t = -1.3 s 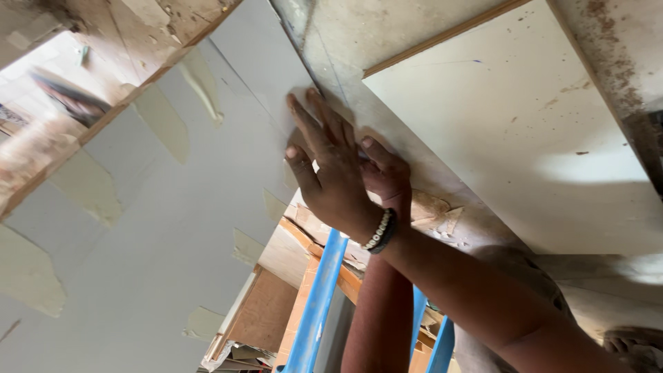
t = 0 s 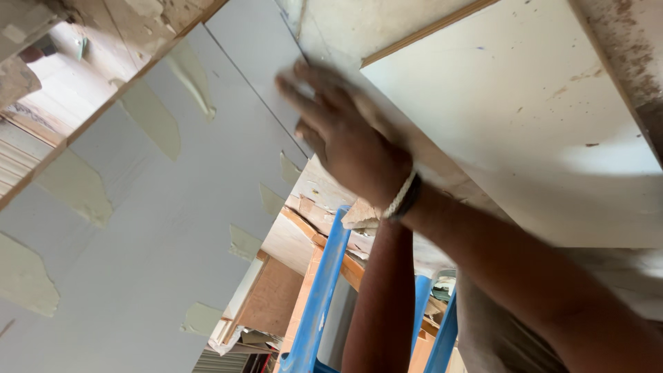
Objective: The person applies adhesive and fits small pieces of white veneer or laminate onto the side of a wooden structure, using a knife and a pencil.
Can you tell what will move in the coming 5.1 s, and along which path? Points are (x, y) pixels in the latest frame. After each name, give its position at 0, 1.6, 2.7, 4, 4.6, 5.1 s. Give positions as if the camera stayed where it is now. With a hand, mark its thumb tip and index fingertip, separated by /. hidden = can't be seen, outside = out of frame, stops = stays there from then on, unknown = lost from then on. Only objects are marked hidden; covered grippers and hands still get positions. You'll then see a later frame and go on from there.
small grey-white laminate strip: (266, 63) (283, 77) (279, 85) (285, 70) stops
left hand: (377, 134)/(339, 134) (362, 125)/(333, 125) (327, 122)/(340, 127) (325, 112)/(311, 117) (326, 109)/(312, 118) (329, 102)/(314, 110)

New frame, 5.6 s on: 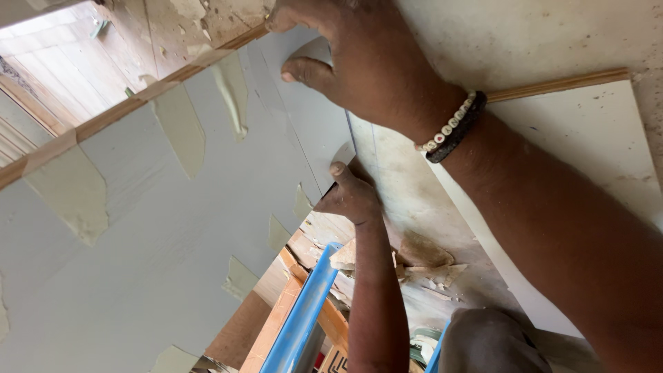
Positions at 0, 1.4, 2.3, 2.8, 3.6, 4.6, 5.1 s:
small grey-white laminate strip: (309, 103) (299, 108) (294, 131) (294, 127) (298, 116) (258, 138) (289, 124)
left hand: (335, 164)/(315, 164) (317, 160)/(291, 159) (306, 200)/(292, 183) (304, 196)/(320, 193) (327, 163)/(317, 159) (297, 181)/(294, 179) (308, 168)/(317, 171)
right hand: (292, 74)/(291, 36) (303, 140)/(270, 17) (278, 130)/(262, 43) (272, 126)/(265, 40) (271, 92)/(269, 32) (253, 17)/(243, 18) (270, 41)/(254, 26)

